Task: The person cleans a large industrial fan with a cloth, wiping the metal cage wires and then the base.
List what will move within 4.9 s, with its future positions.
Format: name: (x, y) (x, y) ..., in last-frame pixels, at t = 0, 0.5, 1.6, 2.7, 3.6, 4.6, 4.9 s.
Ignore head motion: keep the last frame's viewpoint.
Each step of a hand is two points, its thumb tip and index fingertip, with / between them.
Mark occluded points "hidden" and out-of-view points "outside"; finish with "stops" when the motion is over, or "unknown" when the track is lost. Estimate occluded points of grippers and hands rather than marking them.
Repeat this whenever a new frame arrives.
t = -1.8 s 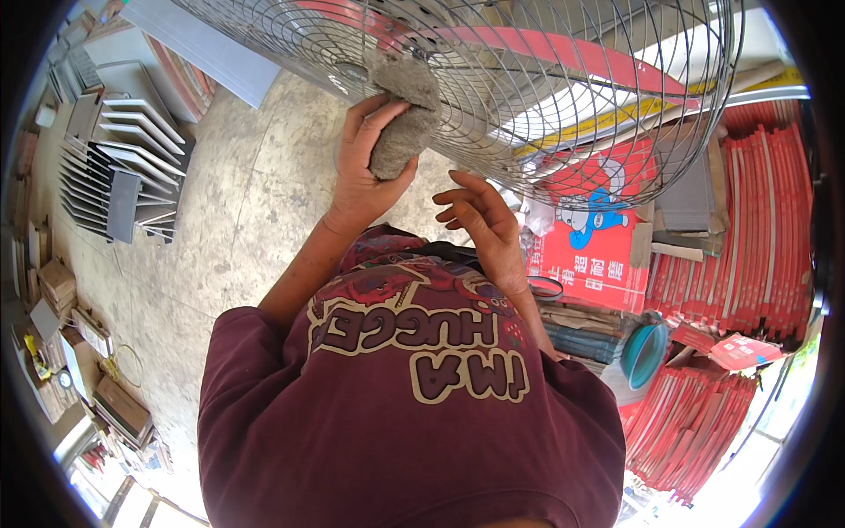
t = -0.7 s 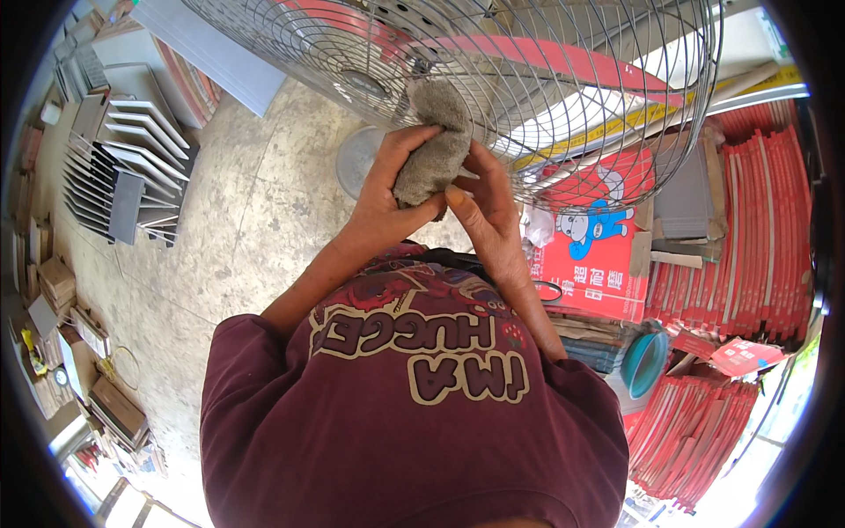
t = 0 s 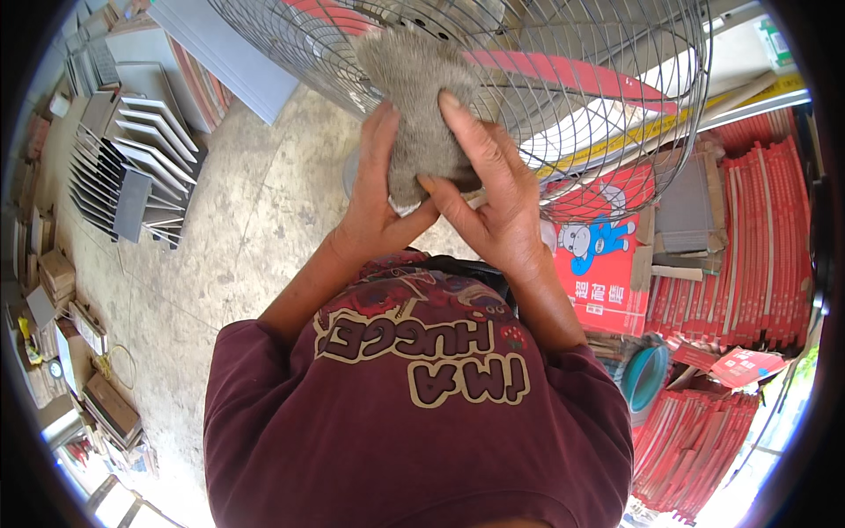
grey cleaning cloth: (420, 116) (424, 142) (412, 62) (507, 3) outside (669, 8) outside
left hand: (437, 197)/(401, 113) (430, 192)/(404, 128) (442, 166)/(383, 64) (533, 143)/outside (565, 45)/outside outside unknown
right hand: (436, 179)/(457, 99) (420, 173)/(444, 121) (426, 145)/(452, 52) (494, 129)/(588, 34) (549, 224)/(645, 121) (661, 246)/(678, 190) (654, 235)/(671, 177)

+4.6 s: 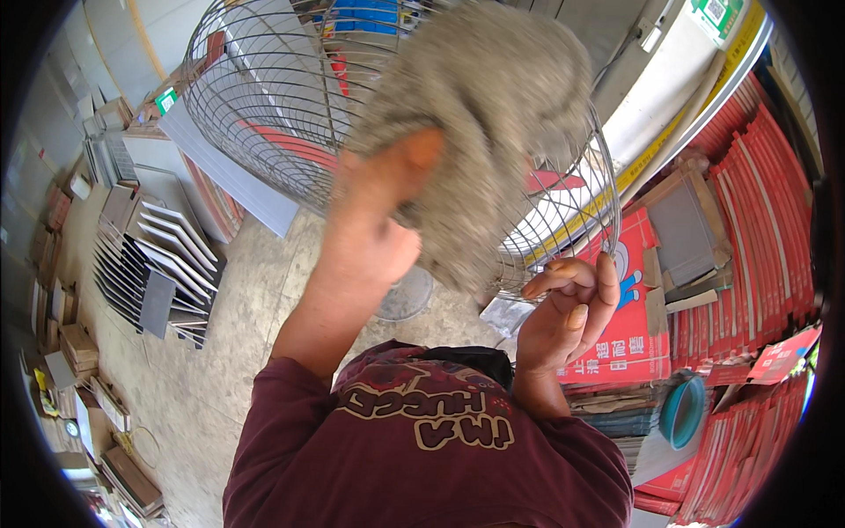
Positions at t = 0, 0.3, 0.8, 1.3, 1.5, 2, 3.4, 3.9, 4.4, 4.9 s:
grey cleaning cloth: (473, 132) (277, 90) (302, 127) (327, 204) (320, 215) (320, 219) (324, 219) (306, 211) (336, 226) (244, 194)
left hand: (413, 154)/(480, 96) (200, 123)/(275, 47) (250, 183)/(305, 145) (309, 232)/(332, 208) (303, 240)/(317, 216) (324, 241)/(307, 215) (295, 243)/(303, 211) (307, 230)/(288, 202) (318, 251)/(313, 204) (242, 213)/(235, 190)
right hand: (585, 315)/(605, 253) (572, 308)/(592, 245) (551, 309)/(566, 242) (508, 308)/(524, 240) (483, 299)/(493, 239) (455, 305)/(464, 251) (452, 305)/(452, 260) (457, 300)/(455, 257) (439, 302)/(439, 257) (440, 303)/(442, 258)

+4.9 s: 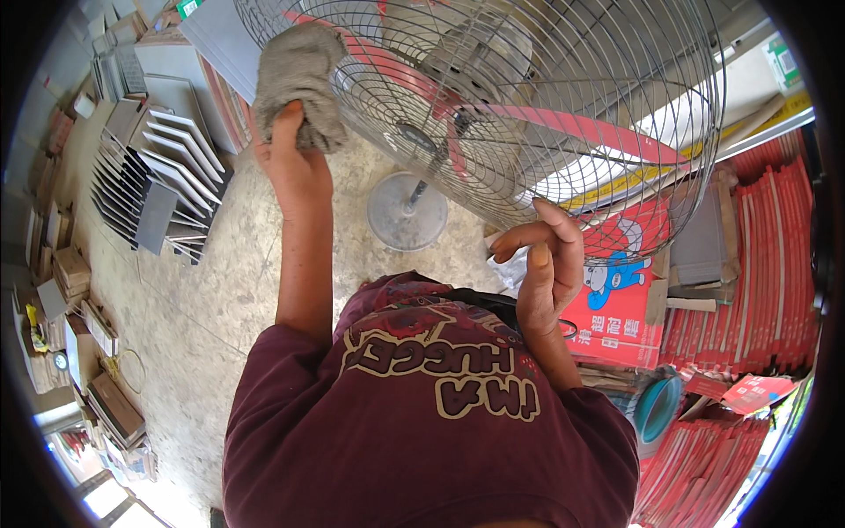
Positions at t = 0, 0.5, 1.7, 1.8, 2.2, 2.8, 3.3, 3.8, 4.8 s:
grey cleaning cloth: (298, 84) (437, 122) (476, 109) (461, 110) (324, 54) (498, 107) (308, 38) (362, 59) (457, 184)
left hand: (294, 106)/(285, 80) (430, 173)/(418, 95) (458, 164)/(454, 86) (435, 164)/(442, 85) (272, 88)/(300, 53) (469, 161)/(487, 75) (264, 65)/(278, 31) (364, 99)/(337, 40) (458, 265)/(454, 180)
right hand: (537, 249)/(541, 200) (534, 246)/(536, 198) (513, 226)/(517, 183) unknown

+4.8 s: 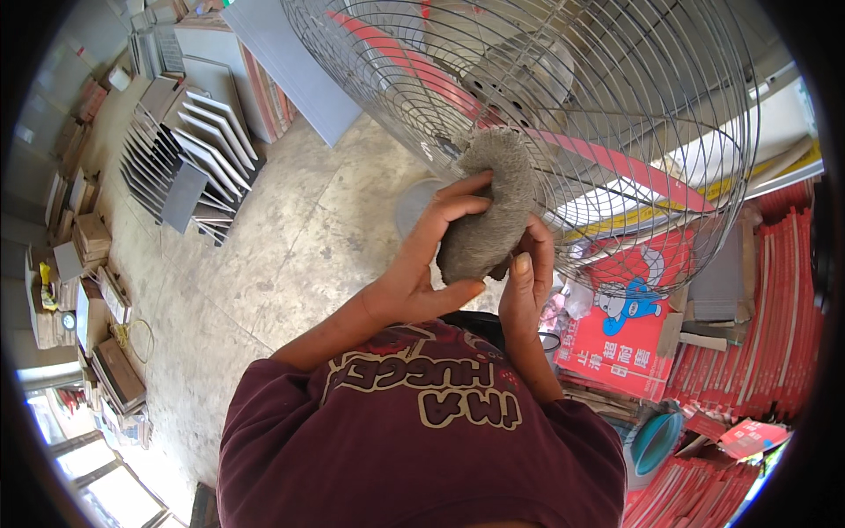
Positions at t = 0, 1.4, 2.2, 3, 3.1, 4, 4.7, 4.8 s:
grey cleaning cloth: (491, 206) (583, 155) (368, 33) (514, 66) (455, 40) (489, 20) outside outside
left hand: (483, 283)/(489, 202) (379, 206)/(420, 150) (337, 197)/(358, 156) (367, 204)/(392, 158) (363, 198)/(384, 154) (368, 208)/(392, 168) (340, 159)/(370, 98) (321, 140)/(353, 60)
right hand: (520, 259)/(522, 210) (542, 191)/(634, 193) (389, 26)/(413, 9) (519, 92)/(587, 72) (456, 60)/(527, 34) (543, 41)/(554, 11) outside outside

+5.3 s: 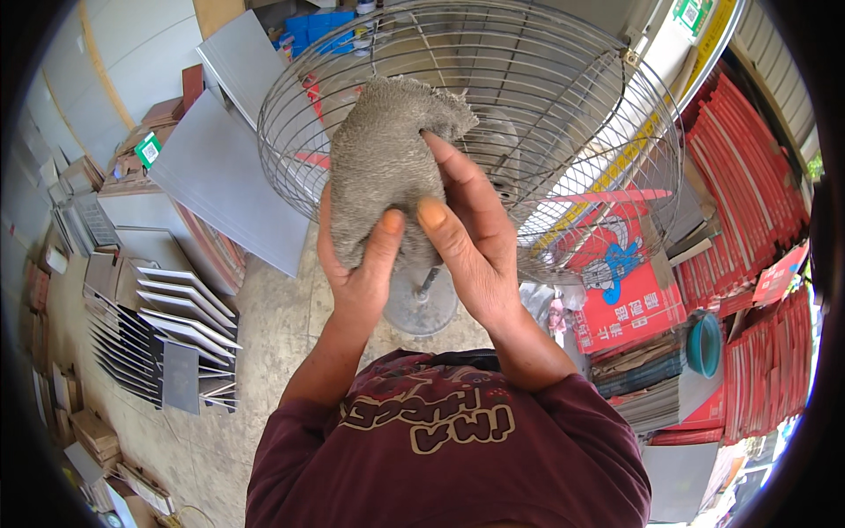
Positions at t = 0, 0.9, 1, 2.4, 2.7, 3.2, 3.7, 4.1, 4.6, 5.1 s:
grey cleaning cloth: (388, 165) (536, 35) (595, 59) (351, 15) (417, 2) (667, 128) (707, 142) (667, 102) (275, 86) (251, 161)
left hand: (396, 219)/(360, 166) (537, 60)/outside (589, 78)/(609, 26) (300, 51)/outside (375, 37)/outside (620, 107)/(686, 103) (685, 192)/(694, 181) (631, 99)/(680, 70) (264, 101)/(238, 76) (256, 178)/(235, 171)
right hand: (425, 214)/(436, 143) (510, 281)/(504, 247) (512, 282)/(506, 250) (514, 280)/(500, 258) unknown

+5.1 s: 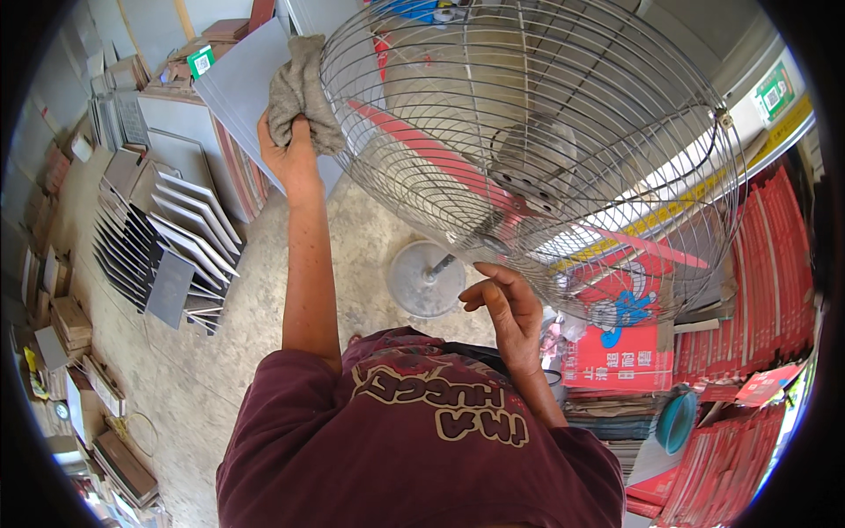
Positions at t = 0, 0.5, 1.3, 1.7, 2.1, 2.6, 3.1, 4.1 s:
grey cleaning cloth: (301, 95) (451, 76) (349, 103) (507, 127) (381, 128) (449, 148) (435, 176) (498, 234)
left hand: (301, 114)/(282, 101) (440, 108)/(436, 61) (378, 143)/(354, 103) (476, 179)/(498, 155) (390, 170)/(382, 136) (458, 200)/(449, 156) (410, 193)/(404, 162) (489, 248)/(493, 203)
right hand: (488, 289)/(480, 268) (481, 288)/(472, 267) (468, 291)/(460, 269) (472, 288)/(465, 269) (471, 293)/(464, 271) (472, 296)/(467, 276) (470, 299)/(462, 278) (477, 303)/(470, 287)

